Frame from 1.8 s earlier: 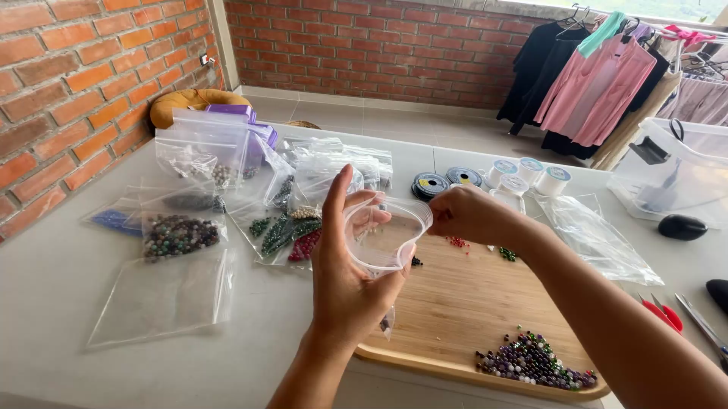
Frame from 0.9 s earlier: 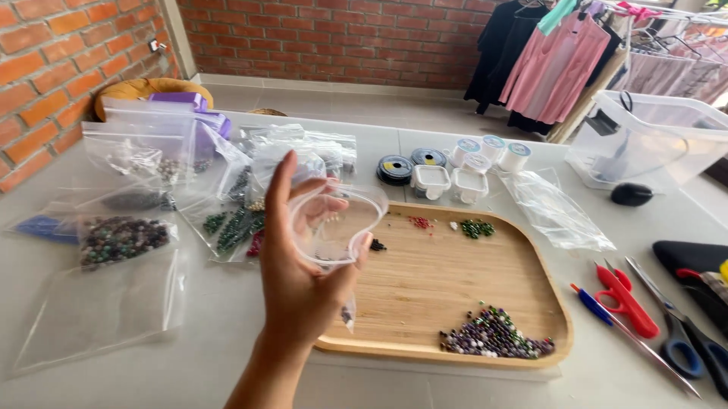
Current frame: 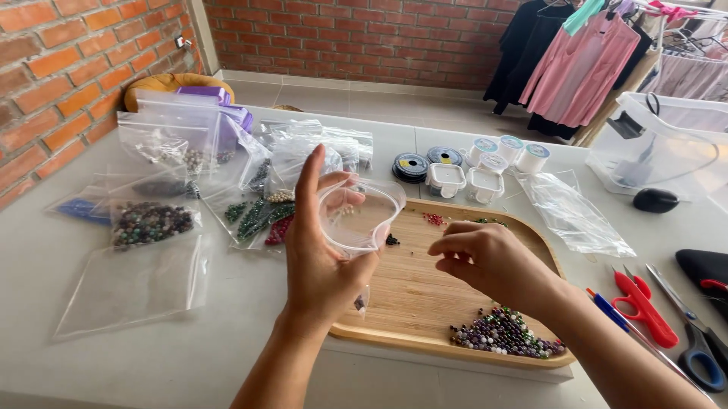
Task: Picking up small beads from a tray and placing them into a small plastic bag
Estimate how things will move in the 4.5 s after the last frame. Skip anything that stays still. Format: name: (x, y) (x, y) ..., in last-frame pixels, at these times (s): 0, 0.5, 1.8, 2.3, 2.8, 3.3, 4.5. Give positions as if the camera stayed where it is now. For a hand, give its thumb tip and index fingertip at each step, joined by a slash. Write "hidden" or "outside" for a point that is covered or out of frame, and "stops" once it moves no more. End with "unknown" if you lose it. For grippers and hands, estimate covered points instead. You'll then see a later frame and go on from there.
small clear zip bag: (361, 225) (360, 224) (391, 235) (410, 248) (415, 267) (423, 288) (411, 268)
left hand: (379, 238)/(319, 151) (374, 238)/(315, 149) (396, 257)/(365, 168) (408, 279)/(398, 185) (416, 299)/(424, 206) (445, 334)/(447, 225) (438, 302)/(428, 215)
right hand: (435, 262)/(429, 257) (407, 251)/(419, 260) (456, 312)/(469, 319) (448, 329)/(463, 333) (471, 307)/(476, 316) (468, 300)/(471, 309) (456, 319)/(460, 322)

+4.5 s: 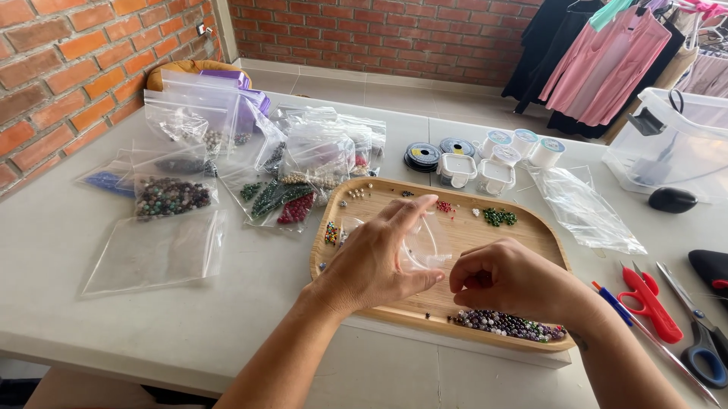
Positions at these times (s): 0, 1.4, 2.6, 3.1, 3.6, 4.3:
small clear zip bag: (416, 247) (423, 242) (424, 248) (425, 254) (427, 257) (424, 260)
left hand: (441, 280)/(436, 197) (448, 280)/(436, 187) (445, 288)/(445, 198) (444, 293)/(447, 204) (446, 298)/(453, 210) (443, 298)/(450, 209)
right hand: (458, 300)/(462, 303) (470, 257)/(481, 256) (475, 303)/(483, 304) (467, 315)/(469, 324) (462, 277)/(466, 275) (469, 314)/(471, 318)

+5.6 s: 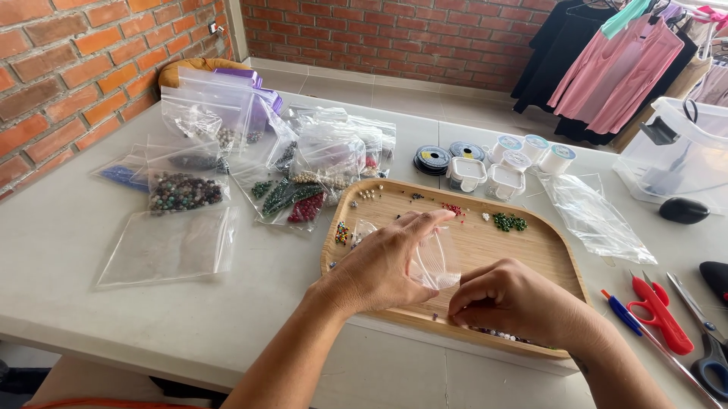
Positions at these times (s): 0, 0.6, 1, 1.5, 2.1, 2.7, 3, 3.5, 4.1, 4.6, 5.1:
left hand: (445, 295)/(455, 212) (434, 295)/(452, 209) (439, 282)/(443, 201) (437, 287)/(447, 204) (448, 298)/(447, 188) (444, 301)/(453, 199) (431, 306)/(458, 209) (437, 306)/(461, 218) (437, 308)/(461, 222) (441, 308)/(461, 223) (446, 308)/(462, 225)
right hand: (454, 319)/(452, 324) (467, 293)/(463, 289) (438, 317)/(436, 323) (448, 319)/(453, 325) (442, 275)/(436, 272) (432, 288)/(428, 290) (470, 283)/(478, 291) (472, 314)/(469, 322) (479, 315)/(487, 318) (480, 319)/(481, 320) (484, 325)/(483, 327)

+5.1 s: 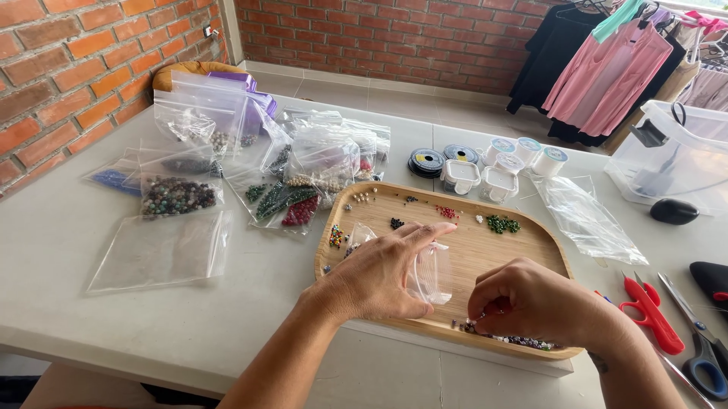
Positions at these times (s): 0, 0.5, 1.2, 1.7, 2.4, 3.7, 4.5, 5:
small clear zip bag: (425, 272) (429, 276) (428, 275) (428, 276) (422, 265) (410, 245) (413, 247) (386, 215)
left hand: (439, 311)/(455, 227) (439, 319)/(458, 232) (432, 320)/(461, 229) (437, 322)/(459, 232) (429, 300)/(448, 216) (423, 274)/(427, 206) (422, 280)/(428, 200) (397, 233)/(390, 161)
right hand: (478, 326)/(478, 329) (483, 327)/(483, 335) (470, 322)/(463, 322) (481, 315)/(480, 321) (460, 324)/(458, 323) (439, 323)/(439, 328) (440, 247)/(435, 244) (368, 313)/(361, 312)

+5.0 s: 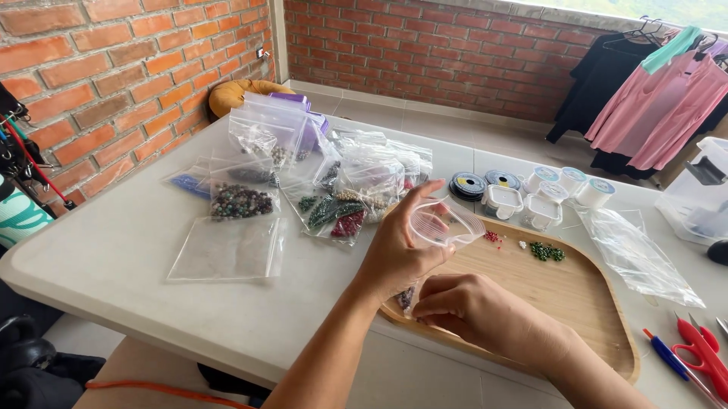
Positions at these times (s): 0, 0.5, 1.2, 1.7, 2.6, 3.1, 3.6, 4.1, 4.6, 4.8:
small clear zip bag: (438, 233) (446, 239) (475, 273) (475, 274) (467, 262) (473, 289) (482, 292) (492, 264) (483, 278) (486, 277)
left hand: (448, 250)/(444, 183) (450, 260)/(456, 192) (471, 303)/(492, 230) (465, 300)/(496, 233) (459, 288)/(475, 216) (476, 324)/(503, 239) (497, 344)/(499, 227) (505, 303)/(525, 210) (486, 308)/(511, 229) (482, 302)/(513, 233)
right hand: (417, 323)/(409, 321) (456, 321)/(467, 332) (504, 347)/(506, 349) (494, 345)/(504, 353) (481, 338)/(476, 342) (506, 283)/(507, 289) (535, 322)/(538, 328) (528, 324)/(524, 330) (504, 331)/(505, 323) (509, 333)/(509, 338)

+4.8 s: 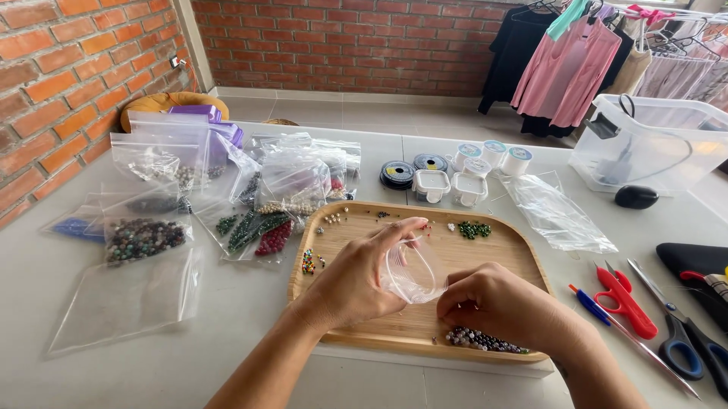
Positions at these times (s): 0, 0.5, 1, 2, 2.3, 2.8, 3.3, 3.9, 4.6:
small clear zip bag: (408, 273) (408, 273) (386, 248) (395, 256) (384, 245) (388, 249) (397, 261) (399, 284) (403, 295)
left hand: (409, 298)/(426, 222) (410, 304)/(424, 226) (397, 274)/(395, 194) (403, 286)/(405, 206) (390, 269)/(393, 195) (392, 275)/(398, 198) (395, 287)/(410, 210) (391, 311)/(426, 239) (407, 351)/(425, 252)
right hand: (443, 322)/(444, 327) (437, 278)/(432, 271) (401, 336)/(403, 340) (435, 329)/(431, 323) (405, 338)/(403, 344) (429, 335)/(432, 345) (451, 334)/(450, 346) (438, 344)/(449, 347) (443, 301)/(448, 310)

